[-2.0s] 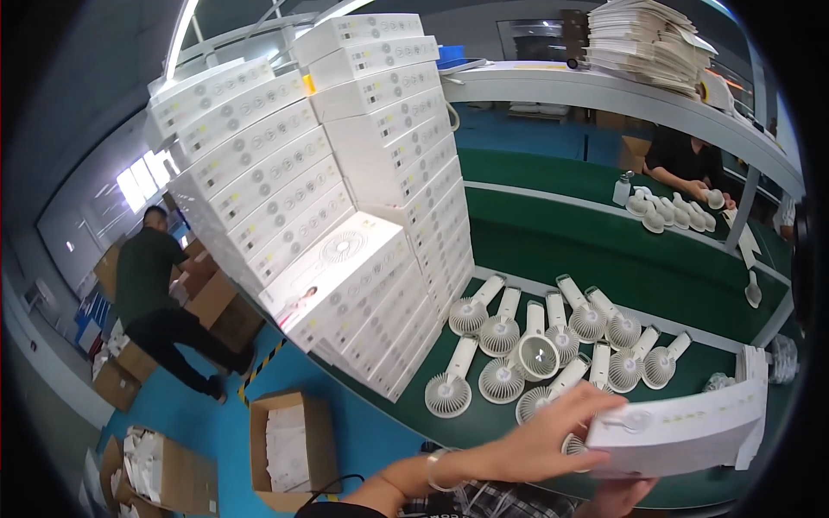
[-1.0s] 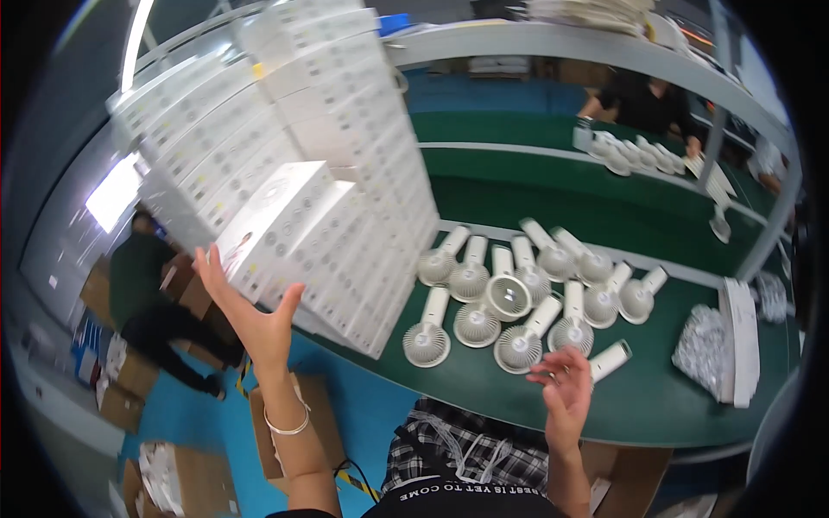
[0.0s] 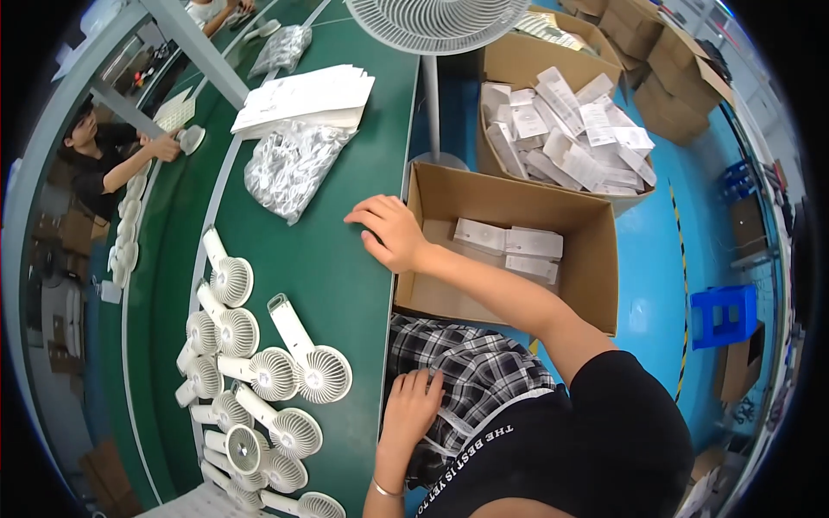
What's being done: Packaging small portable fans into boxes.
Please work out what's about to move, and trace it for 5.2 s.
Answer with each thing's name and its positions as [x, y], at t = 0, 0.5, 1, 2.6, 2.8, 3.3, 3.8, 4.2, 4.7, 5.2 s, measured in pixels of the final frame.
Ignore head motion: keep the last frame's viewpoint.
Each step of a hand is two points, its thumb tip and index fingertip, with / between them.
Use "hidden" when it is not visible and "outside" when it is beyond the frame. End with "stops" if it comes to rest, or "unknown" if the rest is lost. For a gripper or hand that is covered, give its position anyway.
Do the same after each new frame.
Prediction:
white retail fan box: hidden hidden hidden hidden hidden hidden hidden hidden [557, 149] [547, 87]
left hand: [442, 392]/[442, 371] [449, 387]/[445, 371] [458, 374]/[454, 366] [421, 396]/[413, 396] [417, 392]/[410, 390] [410, 372]/[404, 373] [360, 503]/[357, 492] [300, 356]/[303, 364] [351, 376]/[351, 384] [409, 276]/[294, 219]
right hand: [369, 234]/[354, 219] [346, 186]/[349, 177] [355, 175]/[358, 169] [474, 308]/[472, 304] [501, 264]/[495, 262] [435, 324]/[420, 327] [294, 129]/[287, 128] [360, 121]/[348, 112] [535, 139]/[538, 125] [554, 86]/[551, 82]

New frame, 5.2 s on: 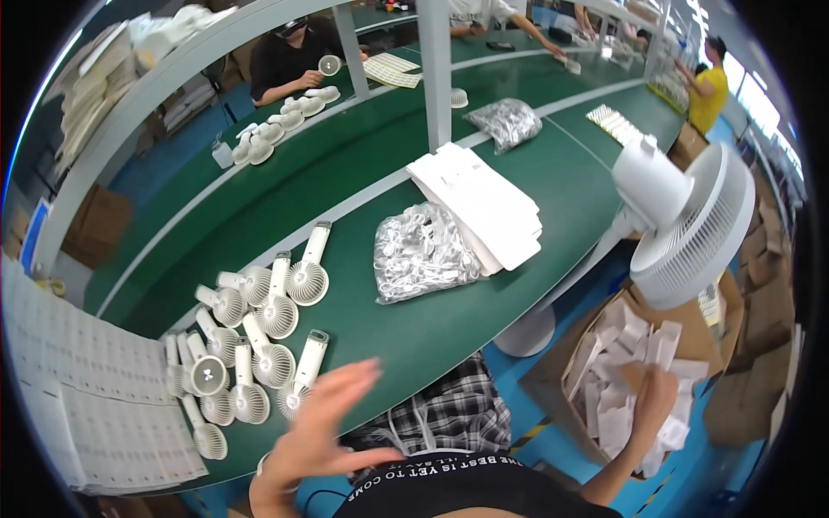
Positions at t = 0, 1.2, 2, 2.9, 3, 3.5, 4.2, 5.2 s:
white retail fan box: [644, 369] [234, 283] [225, 271] [292, 259] [298, 259] [301, 283] [288, 276] [292, 284]
white handheld fan: [308, 272] hidden [349, 179] [301, 266] [305, 261] [306, 287] hidden hidden
left hand: [397, 463]/[366, 388] [266, 312]/[208, 281] [262, 295]/[210, 267] [261, 278]/[276, 251] [257, 268]/[279, 246] [261, 287]/[280, 267] [259, 285]/[284, 268] [308, 306]/[288, 288]
right hand: [648, 373]/[650, 368] [250, 284]/[242, 256] [352, 187]/[354, 107] [328, 248]/[320, 225] [329, 235]/[321, 230] [326, 250]/[313, 242] [306, 278]/[302, 264] [317, 305]/[293, 288]

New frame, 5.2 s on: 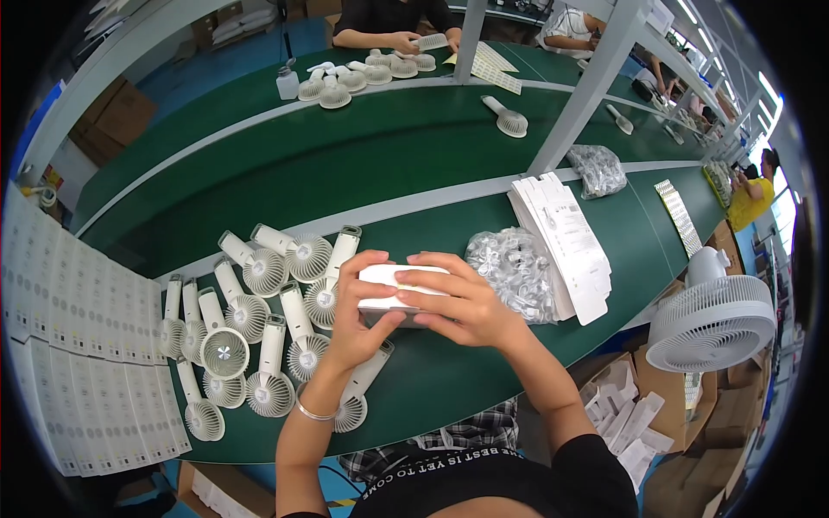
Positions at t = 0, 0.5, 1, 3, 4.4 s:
white retail fan box: [402, 290] [408, 285] [415, 279] hidden hidden
right hand: [419, 319]/[405, 296] [412, 311]/[412, 298] [415, 300]/[421, 274] [540, 279]/[564, 252] [571, 465]/[599, 454]

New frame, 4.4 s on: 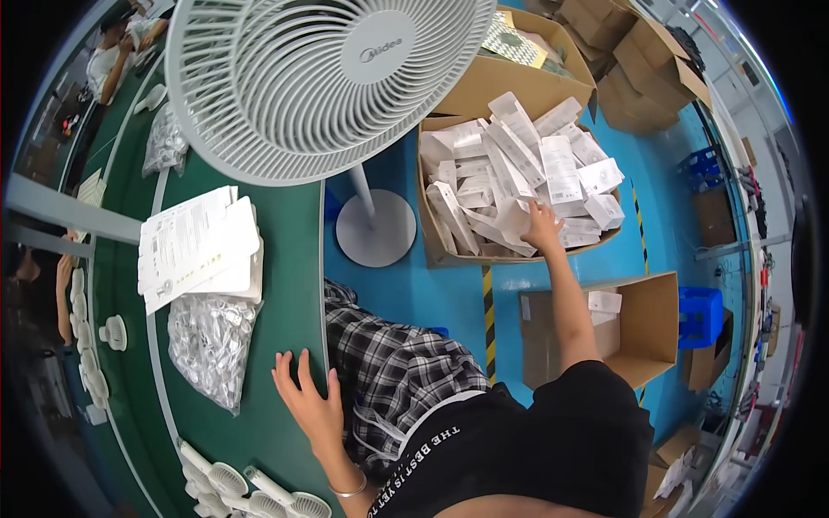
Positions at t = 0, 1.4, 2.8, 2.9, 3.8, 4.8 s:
white retail fan box: [516, 220] [235, 466] outside outside [212, 497] [220, 508]
white handheld fan: [295, 502] [295, 502] [282, 507] [215, 494] [217, 504] hidden
left hand: [327, 373]/[304, 354] [271, 477]/[235, 480] outside outside outside/[203, 492] outside/[216, 504]
right hand: [524, 239]/[531, 198] [210, 324]/[203, 319] [313, 489]/[267, 501] [272, 514]/[195, 472] [185, 478]/[188, 462] [222, 506]/[214, 498]

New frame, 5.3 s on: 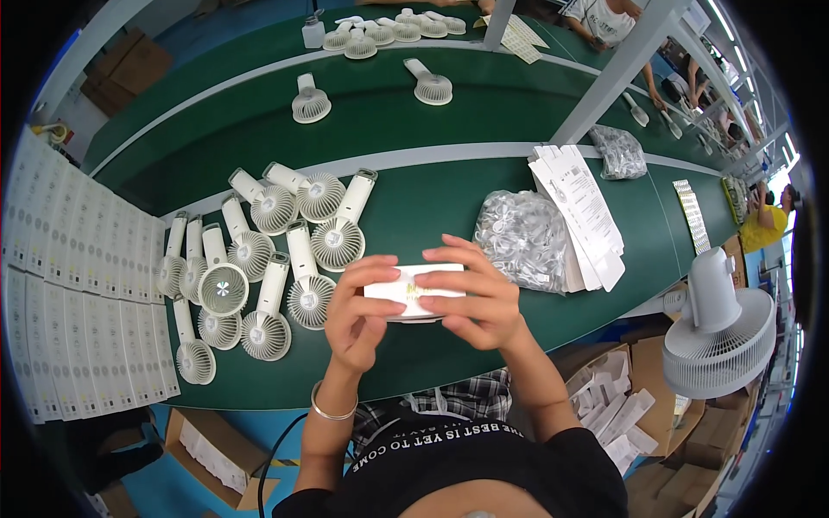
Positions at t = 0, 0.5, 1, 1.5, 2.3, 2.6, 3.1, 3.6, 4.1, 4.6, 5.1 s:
white retail fan box: [413, 293] [413, 289] [417, 300] [399, 313] hidden hidden hidden hidden hidden hidden hidden
white retail fan box: hidden hidden hidden hidden hidden hidden hidden hidden [596, 415] [503, 297] hidden
white handheld fan: [430, 85] [430, 85] [430, 85] [430, 85] [430, 85] [430, 85] [430, 85] [430, 85] [430, 85] [430, 85] [303, 106]
left hand: [394, 320]/[399, 303] [407, 314]/[389, 293] [405, 320]/[391, 302] [362, 330]/[342, 295] unknown
right hand: [436, 316]/[426, 297] [416, 316]/[419, 299] [418, 337]/[419, 329] [451, 308]/[435, 240] [362, 387]/[337, 308] [467, 342]/[471, 298] [552, 402]/[569, 402] [559, 416]/[562, 416] [605, 440]/[608, 438] [558, 176]/[572, 138] [288, 110]/[291, 82]

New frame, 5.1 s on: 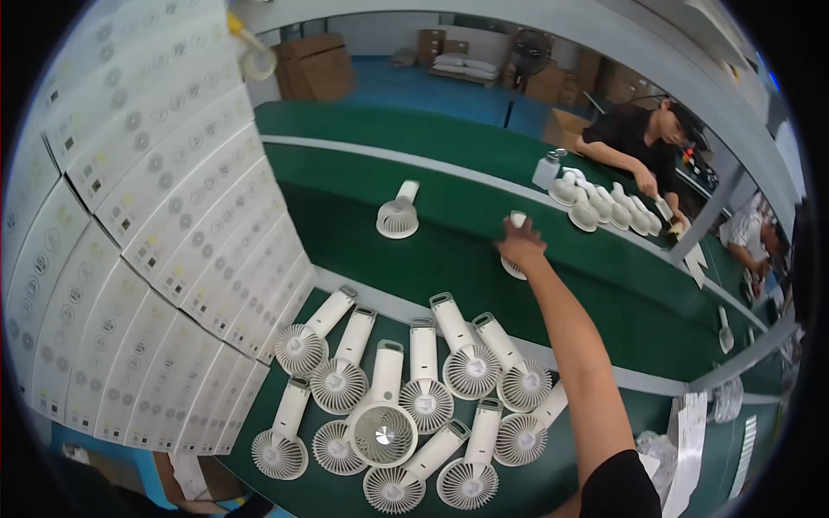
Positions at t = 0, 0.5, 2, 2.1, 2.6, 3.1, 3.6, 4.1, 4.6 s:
white retail fan box: hidden hidden outside outside outside [625, 426] [620, 461] [614, 458] [620, 470]
white handheld fan: [398, 214] [385, 214] [580, 411] [567, 417] [592, 405] stops
white handheld fan: [517, 253] [422, 194] [602, 383] [589, 386] [611, 431] [599, 436] stops
left hand: [599, 491]/[591, 474] [568, 489]/[558, 469] [633, 495]/[617, 471] [626, 495]/[613, 468] outside/[588, 502] [631, 449]/[596, 362] [584, 516]/[615, 435] outside/[610, 433] outside/[613, 445]
right hand: [492, 241]/[506, 212] [394, 223]/[379, 190] [593, 443]/[590, 385] [578, 445]/[576, 391] [610, 408]/[603, 382] [644, 426]/[654, 409] [633, 467]/[637, 456] [653, 466]/[659, 457] [687, 489]/[696, 482]

